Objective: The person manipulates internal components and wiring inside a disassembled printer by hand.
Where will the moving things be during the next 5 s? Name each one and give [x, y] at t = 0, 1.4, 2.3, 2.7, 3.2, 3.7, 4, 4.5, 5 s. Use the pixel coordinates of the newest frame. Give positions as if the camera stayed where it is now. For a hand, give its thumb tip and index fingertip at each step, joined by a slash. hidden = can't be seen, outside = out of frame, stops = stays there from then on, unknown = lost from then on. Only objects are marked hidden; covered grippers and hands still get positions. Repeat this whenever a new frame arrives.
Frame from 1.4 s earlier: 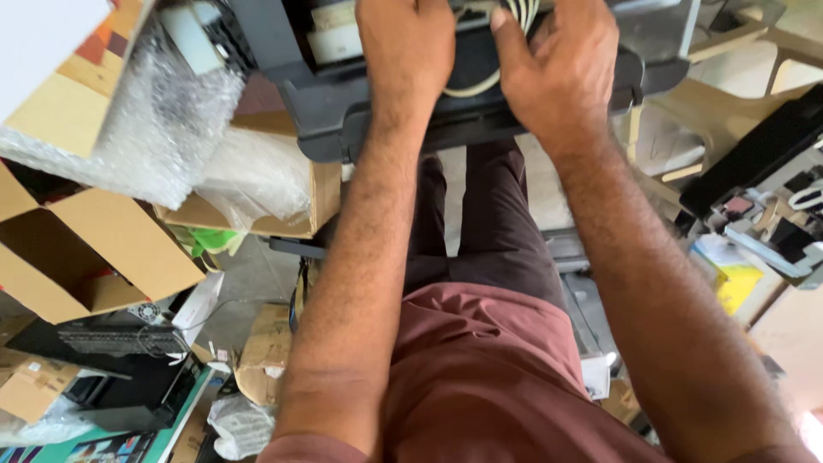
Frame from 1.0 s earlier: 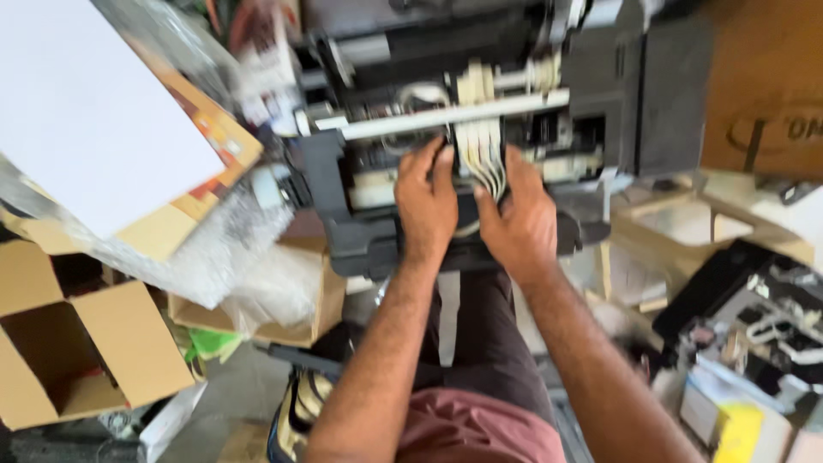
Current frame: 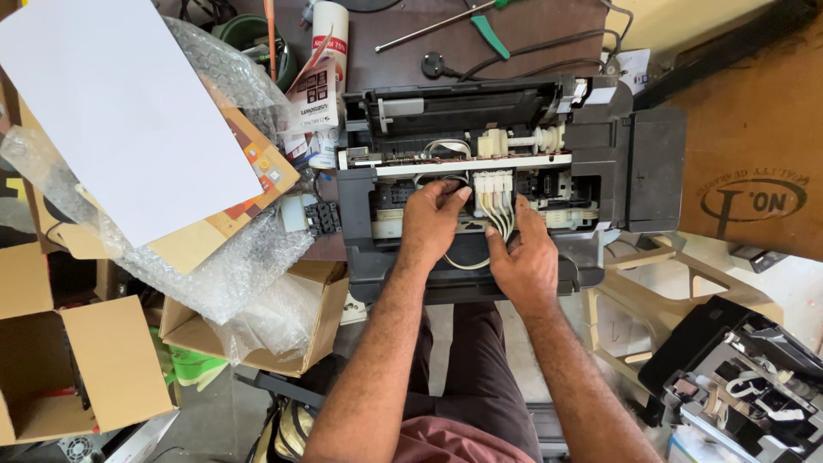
print head carriage with white ink dampers and tubes: [494, 195] [484, 200] [501, 190] stops
left hand: [467, 191]/[462, 185] [468, 204]/[464, 202] [476, 202]/[469, 184] [479, 199]/[472, 188] [484, 204]/[469, 179] [477, 217]/[460, 200] [477, 196]/[470, 187] stops
right hand: [491, 231]/[518, 193] [485, 235]/[507, 197] [503, 222]/[529, 188] [503, 219]/[532, 183] [497, 217]/[528, 180] [502, 217]/[531, 180] [506, 223]/[528, 185] [498, 223]/[525, 187] [499, 226]/[526, 188]

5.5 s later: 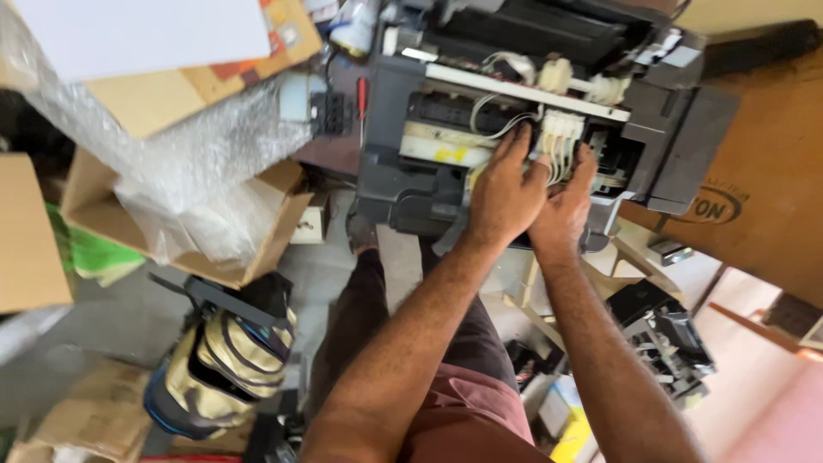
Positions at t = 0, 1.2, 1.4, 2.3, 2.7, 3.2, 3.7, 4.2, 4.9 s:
left hand: [541, 158]/[524, 123] [539, 153]/[522, 124] [529, 158]/[519, 126] [533, 138]/[527, 122] [534, 138]/[525, 122] [536, 133]/[529, 119] [535, 134]/[529, 121] [533, 135]/[529, 122] [528, 145]/[527, 125]
right hand: [543, 170]/[586, 143] [541, 162]/[574, 141] [536, 166]/[580, 142] [535, 183]/[580, 151] [531, 184]/[577, 148] [531, 182]/[579, 149] [535, 182]/[585, 147] stops

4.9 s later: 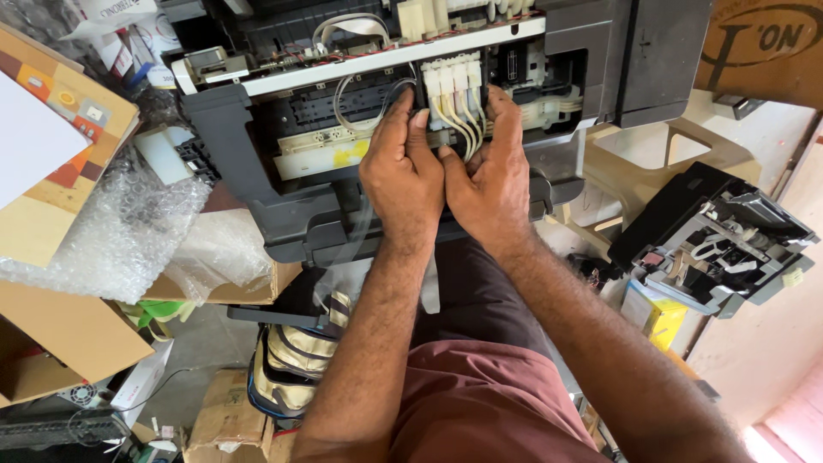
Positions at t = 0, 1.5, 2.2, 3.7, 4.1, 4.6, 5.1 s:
print head carriage with white ink dampers and tubes: [454, 86] [456, 88] [457, 90] [458, 84] [470, 64] [454, 53] [473, 19]
left hand: [418, 115]/[408, 91] [422, 117]/[411, 93] [424, 112]/[412, 90] [435, 111]/[424, 83] [457, 114]/[439, 81] [457, 126]/[405, 93] [458, 210]/[438, 179]
right hand: [452, 149]/[489, 88] [453, 152]/[490, 94] [454, 135]/[488, 97] [454, 127]/[478, 81] [428, 74]/[518, 46] [417, 66]/[515, 14] [422, 55]/[516, 6]

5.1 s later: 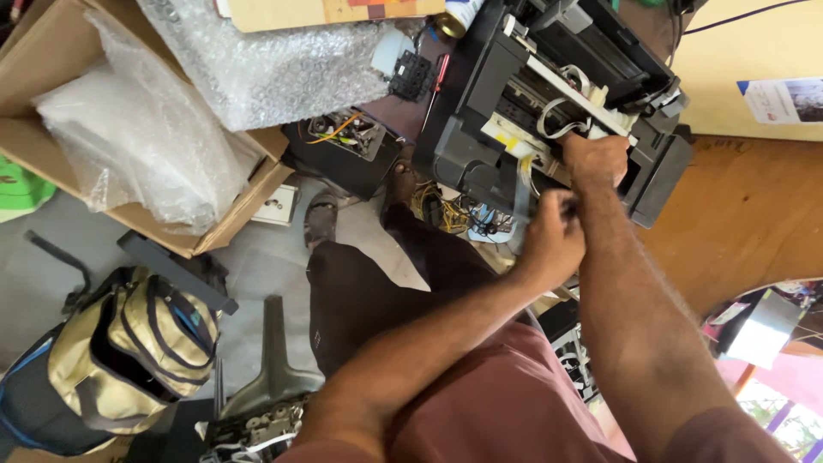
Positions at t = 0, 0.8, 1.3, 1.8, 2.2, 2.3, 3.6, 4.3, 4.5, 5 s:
left hand: [580, 217]/[570, 194] [268, 423]/[253, 415] [252, 363]/[236, 351] [252, 353]/[233, 343] [272, 376]/[254, 368] [270, 374]/[253, 366] [256, 363]/[235, 350] [261, 341]/[244, 320] [343, 299]/[331, 267] [569, 164]/[571, 146]
right hand: [558, 133]/[614, 146] [571, 128]/[622, 134] [563, 129]/[610, 145] [564, 136]/[610, 151] [566, 131]/[615, 146] [561, 131]/[614, 149] [561, 136]/[613, 151] [574, 134]/[619, 148] [569, 134]/[614, 147] [571, 157]/[615, 145]

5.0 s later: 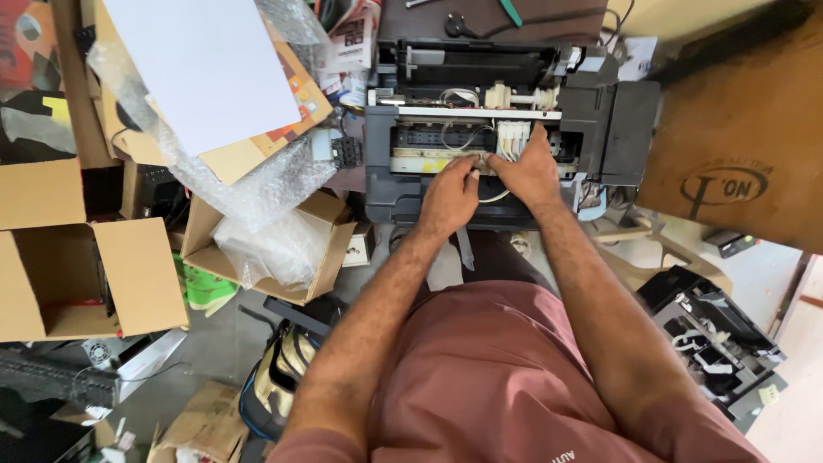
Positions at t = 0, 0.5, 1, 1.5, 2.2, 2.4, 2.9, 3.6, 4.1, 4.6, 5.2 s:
print head carriage with white ink dampers and tubes: [512, 139] [512, 141] [511, 143] [507, 136] [511, 131] [510, 129] [525, 130] [528, 132] [501, 125] [502, 124] [498, 130]
left hand: [475, 172]/[476, 154] [479, 164]/[483, 141] [498, 140]/[489, 138] [496, 138]/[490, 143] [388, 308]/[389, 306] [411, 356]/[415, 358] [425, 368]/[428, 366] [401, 405]/[403, 402] [357, 388]/[359, 383] [328, 384]/[329, 381] [329, 370]/[328, 368]
right hand: [490, 158]/[533, 125] [524, 166]/[524, 121] [520, 173]/[523, 131] [528, 176]/[511, 134] [508, 136]/[516, 127] [503, 135]/[515, 128] [502, 138]/[538, 111] [500, 144]/[552, 116] [476, 137]/[529, 118] [478, 134]/[527, 123] [496, 174]/[543, 142]

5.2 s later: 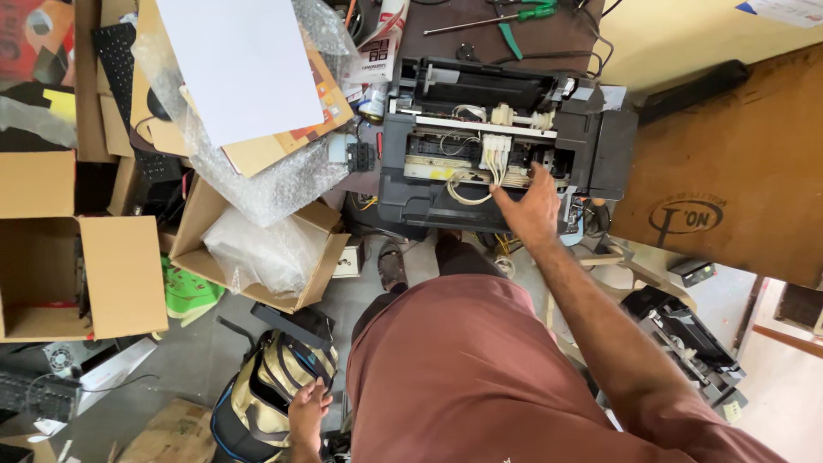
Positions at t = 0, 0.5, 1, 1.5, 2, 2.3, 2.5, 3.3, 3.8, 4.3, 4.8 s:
left hand: [321, 377]/[319, 376] [331, 373]/[330, 372] [337, 406]/[336, 403] [323, 393]/[323, 390] [323, 322]/[315, 321] [343, 280]/[333, 277] [348, 274]/[339, 274] [500, 244]/[489, 226] [504, 202]/[492, 192] stops
right hand: [493, 189]/[536, 163] [462, 169]/[538, 141] [469, 153]/[535, 129] [494, 201]/[586, 175] [522, 389]/[541, 369] [504, 419]/[517, 404] [507, 401]/[517, 386] [531, 202]/[536, 189] [504, 201]/[508, 191] [504, 199]/[510, 191] [505, 192]/[510, 189]

